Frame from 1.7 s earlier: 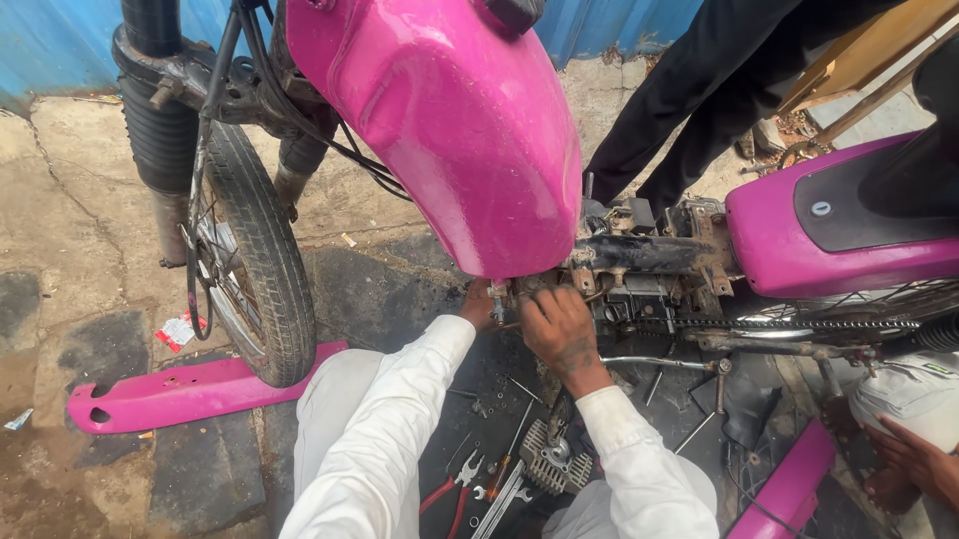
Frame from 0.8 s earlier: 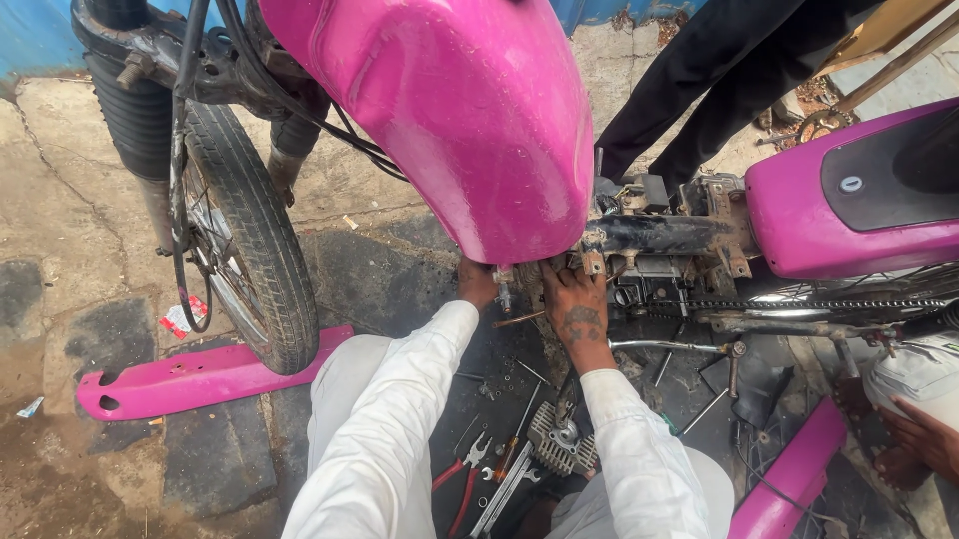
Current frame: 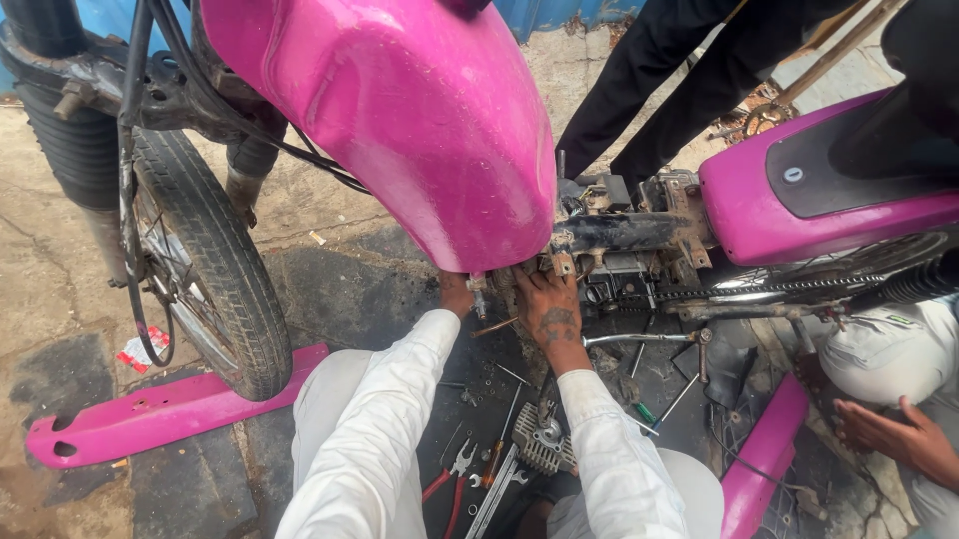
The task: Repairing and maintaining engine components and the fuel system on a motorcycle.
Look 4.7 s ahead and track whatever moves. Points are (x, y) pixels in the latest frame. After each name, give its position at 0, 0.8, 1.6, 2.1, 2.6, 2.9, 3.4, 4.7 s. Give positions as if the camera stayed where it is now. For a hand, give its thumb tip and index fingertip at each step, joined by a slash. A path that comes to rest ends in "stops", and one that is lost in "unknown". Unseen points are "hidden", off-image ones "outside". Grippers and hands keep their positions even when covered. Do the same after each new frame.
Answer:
left hand: (480, 279)/(461, 259) (477, 266)/(470, 255) (481, 285)/(473, 267) (476, 291)/(475, 270) (486, 277)/(480, 266) (487, 276)/(480, 265) (485, 282)/(480, 266) (478, 287)/(462, 262)

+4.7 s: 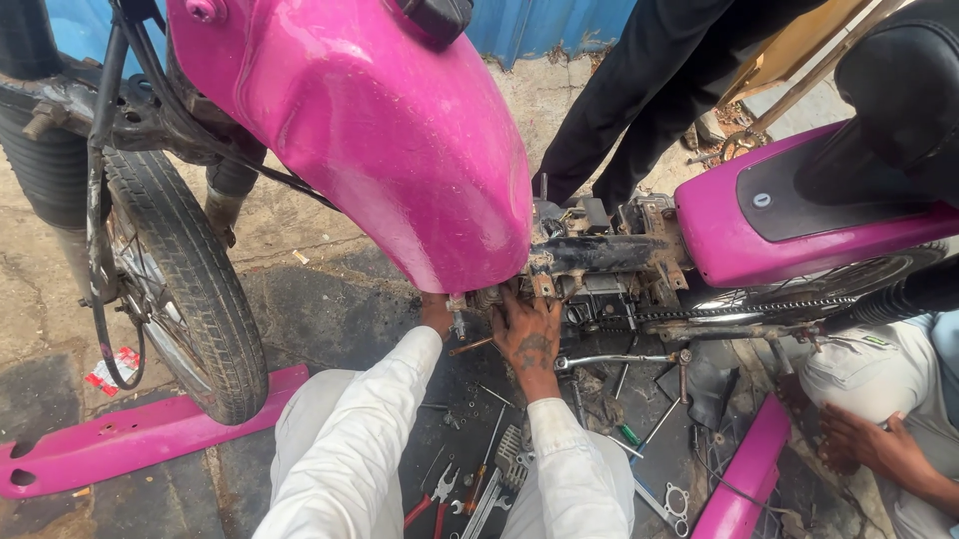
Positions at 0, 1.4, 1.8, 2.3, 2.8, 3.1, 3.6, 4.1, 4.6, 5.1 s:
left hand: (456, 306)/(440, 281) (463, 299)/(447, 277) (468, 297)/(452, 272) (471, 298)/(459, 280) (471, 292)/(461, 275) (461, 295)/(454, 281) (460, 288)/(455, 275) (461, 295)/(441, 278) (464, 276)/(456, 269) (452, 288)/(442, 272)

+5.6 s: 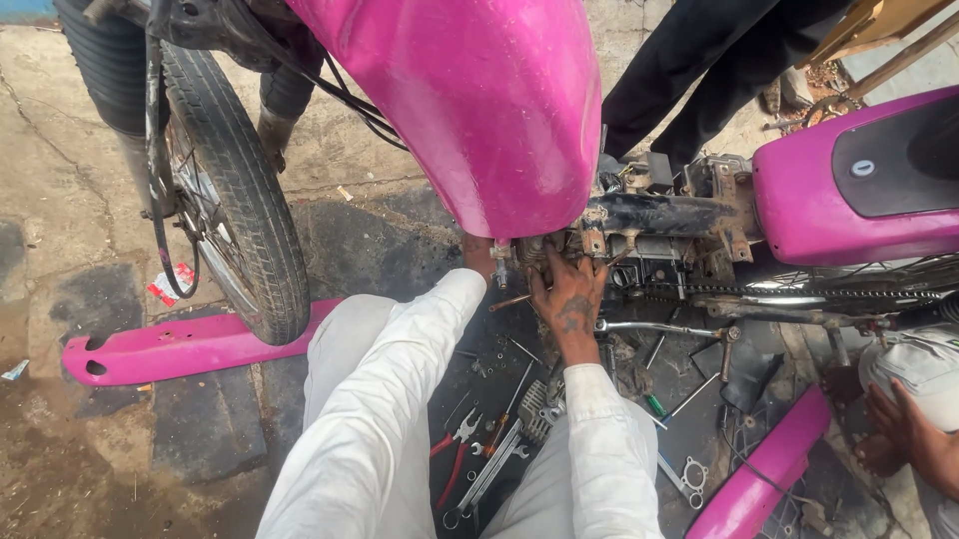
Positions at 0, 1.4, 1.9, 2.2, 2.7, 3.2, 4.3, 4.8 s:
right hand: (533, 269)/(548, 239) (531, 268)/(546, 239) (531, 269)/(548, 239) (532, 268)/(548, 238) (529, 269)/(545, 240) (532, 269)/(548, 239) (543, 264)/(554, 239) (556, 290)/(609, 264)

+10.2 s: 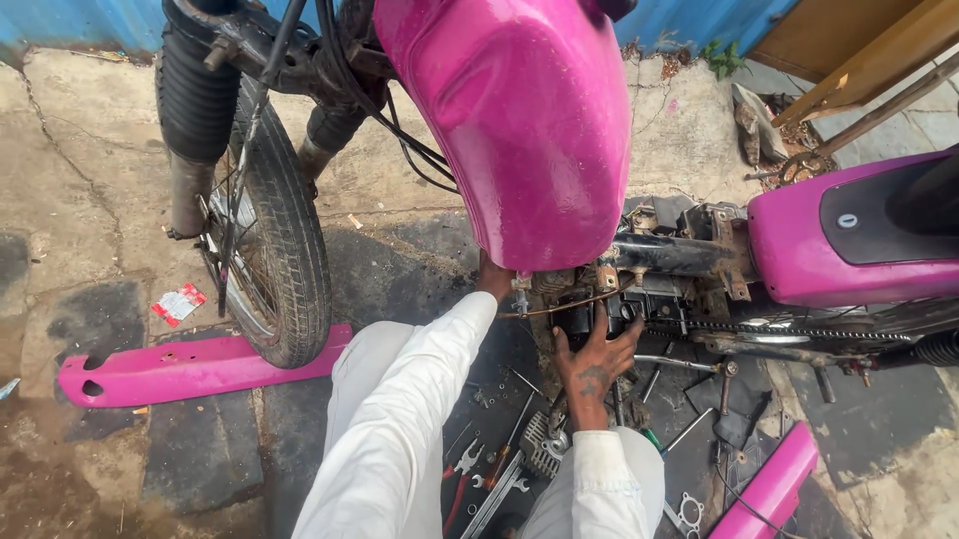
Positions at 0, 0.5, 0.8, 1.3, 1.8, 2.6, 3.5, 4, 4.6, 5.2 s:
left hand: (516, 266)/(509, 233) (513, 261)/(497, 241) (516, 266)/(504, 251) (512, 268)/(503, 249) (509, 282)/(505, 253) (516, 270)/(503, 251) (514, 269)/(500, 261) (505, 289)/(501, 272) (507, 290)/(493, 267) (513, 284)/(492, 262)
right hand: (557, 333)/(604, 305) (556, 331)/(605, 305) (557, 331)/(605, 306) (557, 332)/(605, 307) (558, 330)/(605, 305) (557, 322)/(594, 297) (517, 306)/(522, 286) (522, 302)/(522, 285) (568, 265)/(587, 247) (556, 253)/(585, 196)

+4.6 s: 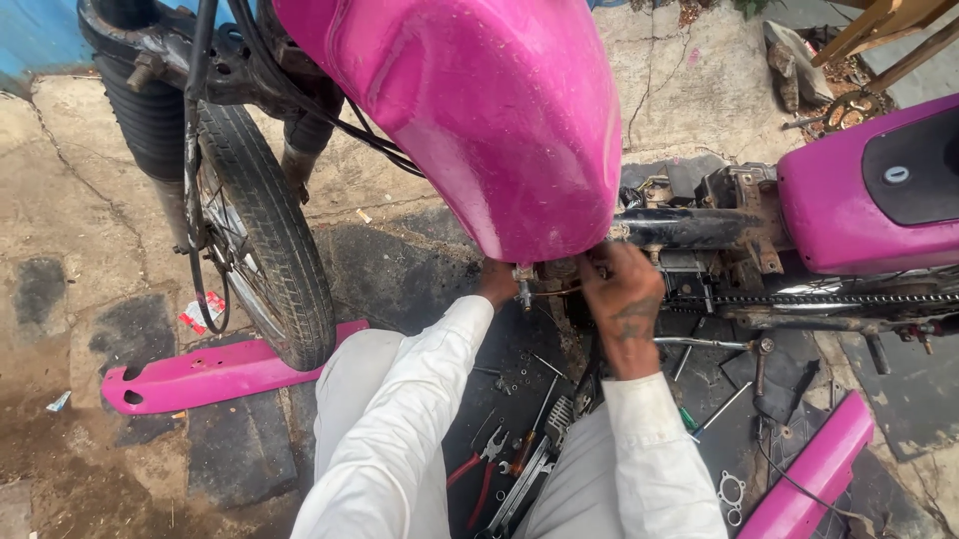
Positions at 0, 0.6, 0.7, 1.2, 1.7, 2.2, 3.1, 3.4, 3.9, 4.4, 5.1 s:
small brown piece of sandpaper: hidden hidden hidden hidden hidden hidden (445, 316) (463, 332) hidden hidden hidden
left hand: (521, 272)/(506, 249) (526, 267)/(504, 244) (528, 269)/(510, 245) (527, 274)/(517, 248) (529, 276)/(520, 250) (532, 267)/(529, 249) (437, 337)/(441, 323) (451, 345)/(463, 333) (488, 369)/(482, 357) (458, 392)/(459, 354) (463, 400)/(474, 367)
right hand: (577, 252)/(598, 231) (567, 237)/(596, 171) (566, 241)/(597, 171) (568, 244)/(596, 170) (571, 257)/(597, 181) (575, 263)/(597, 186) (532, 319)/(541, 302) (492, 334)/(486, 328) (497, 338)/(487, 322) (510, 281)/(508, 270) (524, 250)/(506, 245)

